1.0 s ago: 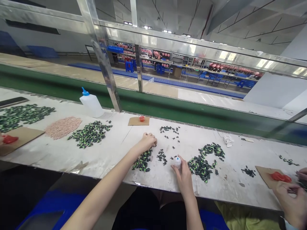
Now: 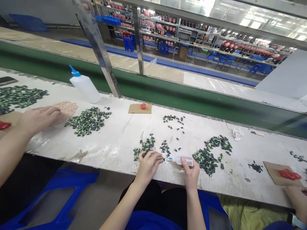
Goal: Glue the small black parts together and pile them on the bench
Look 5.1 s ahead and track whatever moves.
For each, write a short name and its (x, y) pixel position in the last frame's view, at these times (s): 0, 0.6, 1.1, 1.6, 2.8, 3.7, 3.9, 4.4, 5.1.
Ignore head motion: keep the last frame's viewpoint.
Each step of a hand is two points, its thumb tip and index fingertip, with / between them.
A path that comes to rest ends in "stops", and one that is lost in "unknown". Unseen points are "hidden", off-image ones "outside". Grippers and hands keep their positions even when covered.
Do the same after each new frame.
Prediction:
small black and green part: (163, 160) (163, 159) (163, 160) (163, 160) (163, 160) (168, 162) (167, 164) (168, 164) (169, 169)
left hand: (160, 158)/(162, 159) (160, 159)/(161, 159) (160, 159)/(162, 159) (160, 159)/(162, 159) (161, 150)/(163, 153) (164, 162)/(166, 162) (165, 163)/(167, 162) (167, 164)/(169, 164) (168, 170)/(170, 171)
right hand: (182, 157)/(182, 162) (178, 157)/(177, 161) (179, 157)/(179, 163) (178, 157)/(178, 163) (175, 163)/(183, 160) (173, 166)/(171, 159) (171, 166)/(169, 164) (170, 166)/(167, 164) (171, 171)/(170, 171)

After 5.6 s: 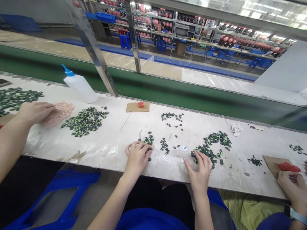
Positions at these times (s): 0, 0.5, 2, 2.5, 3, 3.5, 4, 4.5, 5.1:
small white glue bottle with blue nozzle: (183, 151) (180, 157) (176, 158) (177, 158) (179, 159) (185, 153) stops
left hand: (148, 150)/(152, 149) (159, 157)/(160, 159) (159, 159)/(160, 159) (159, 159)/(160, 159) (158, 159)/(160, 159) (160, 149)/(163, 150) (166, 157)/(168, 156) (158, 156)/(162, 157) (162, 160)/(166, 160)
right hand: (186, 158)/(192, 152) (176, 161)/(182, 159) (177, 154)/(179, 161) (177, 155)/(179, 161) (179, 155)/(181, 161) (180, 153)/(191, 155) (168, 159)/(168, 157) (170, 161)/(167, 155) (167, 163)/(164, 159)

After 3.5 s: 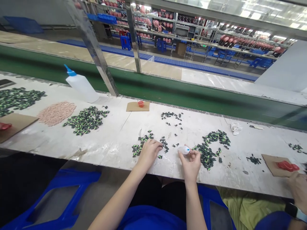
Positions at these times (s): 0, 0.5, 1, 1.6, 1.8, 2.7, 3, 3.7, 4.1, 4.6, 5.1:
small black and green part: (160, 157) (161, 156) (162, 155) (164, 158) (166, 159) (169, 161) (167, 160) (169, 163) (173, 166) hidden hidden
tiny black part: hidden hidden (168, 157) (166, 157) (167, 158) (169, 160) (168, 160) (170, 163) (174, 166) hidden hidden
left hand: (160, 147)/(163, 148) (165, 155)/(167, 153) (158, 154)/(162, 155) (162, 157)/(166, 157) (164, 159)/(167, 158) (165, 161)/(170, 161) (163, 160)/(168, 163) (167, 163)/(170, 163) (171, 167)/(174, 167) (151, 157)/(155, 158) (158, 158)/(161, 162)
right hand: (180, 151)/(190, 153) (168, 156)/(168, 155) (170, 159)/(166, 152) (166, 160)/(164, 157) (167, 160)/(165, 158) (170, 162)/(168, 163) (169, 164)/(165, 162) (170, 165)/(172, 155) (174, 168)/(173, 161) (194, 158)/(195, 154) (178, 156)/(183, 154)

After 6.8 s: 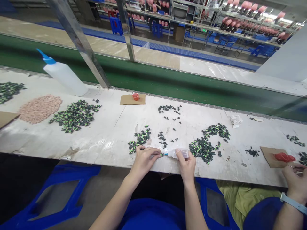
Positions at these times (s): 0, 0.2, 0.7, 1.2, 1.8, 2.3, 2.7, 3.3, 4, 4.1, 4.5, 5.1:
small white glue bottle with blue nozzle: (178, 153) (178, 153) (180, 154) (180, 154) (183, 146) stops
small black and green part: (162, 155) (162, 155) (162, 155) (162, 154) (162, 154) (163, 154) (163, 154) (168, 154) (174, 157) (174, 157) (172, 159) (189, 154)
tiny black part: hidden hidden hidden hidden hidden hidden (167, 154) (170, 154) (175, 157) (175, 157) (173, 159) (190, 154)
left hand: (161, 153)/(160, 154) (161, 153)/(161, 154) (161, 153)/(160, 154) (161, 155)/(160, 155) (159, 141)/(161, 143) (166, 151)/(169, 154) (159, 153)/(162, 153) (166, 156)/(168, 154) (172, 160)/(174, 160) (171, 159)/(174, 159) (170, 162)/(173, 160) (169, 159)/(170, 147)
right hand: (179, 151)/(178, 154) (180, 153)/(177, 155) (181, 153)/(179, 154) (181, 152)/(180, 156) (177, 148)/(190, 149) (169, 157)/(167, 154) (169, 155)/(167, 155) (170, 156)/(170, 157) (175, 159)/(174, 158) (175, 159)/(175, 157) (173, 161)/(178, 155) (191, 157)/(190, 153)

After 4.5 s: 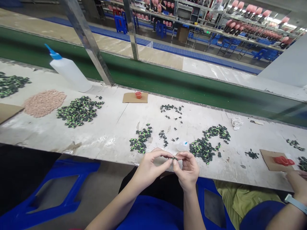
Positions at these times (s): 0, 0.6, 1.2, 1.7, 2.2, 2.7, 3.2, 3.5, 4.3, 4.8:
small white glue bottle with blue nozzle: (183, 146) (183, 146) (181, 147) (192, 153) (181, 152) (180, 152) (179, 152) (180, 153) (181, 147) (182, 147)
small black and green part: (173, 158) (189, 154) hidden hidden hidden hidden hidden hidden hidden hidden
tiny black part: (174, 158) (190, 154) hidden hidden hidden hidden hidden hidden hidden hidden
left hand: (170, 160)/(173, 159) (169, 158)/(171, 146) (146, 138)/(149, 140) (162, 154)/(164, 152) (161, 153)/(162, 150) (161, 153)/(162, 151) (162, 153)/(162, 151) (162, 152)/(163, 152) (163, 144)/(166, 147) (168, 147)/(170, 150)
right hand: (174, 160)/(178, 154) (191, 157)/(191, 153) (178, 149)/(183, 146) (189, 154)/(190, 150) (180, 149)/(180, 154) (179, 149)/(178, 154) (179, 149)/(179, 155) (180, 150)/(180, 156) (178, 148)/(184, 142) (172, 156)/(173, 151)

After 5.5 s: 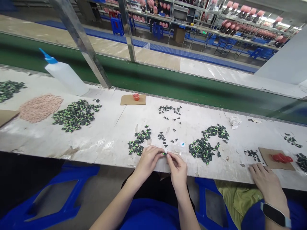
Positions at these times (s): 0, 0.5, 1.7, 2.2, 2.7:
small black and green part: (165, 154) (167, 156) (174, 163) hidden hidden
tiny black part: (166, 153) (169, 155) (175, 163) hidden hidden
left hand: (161, 153)/(164, 154) (165, 157)/(167, 156) (169, 160)/(177, 163) (148, 137)/(149, 137) (151, 139)/(154, 142)
right hand: (168, 155)/(165, 153) (169, 158)/(168, 156) (173, 163)/(178, 157) (188, 154)/(195, 146) (177, 152)/(182, 150)

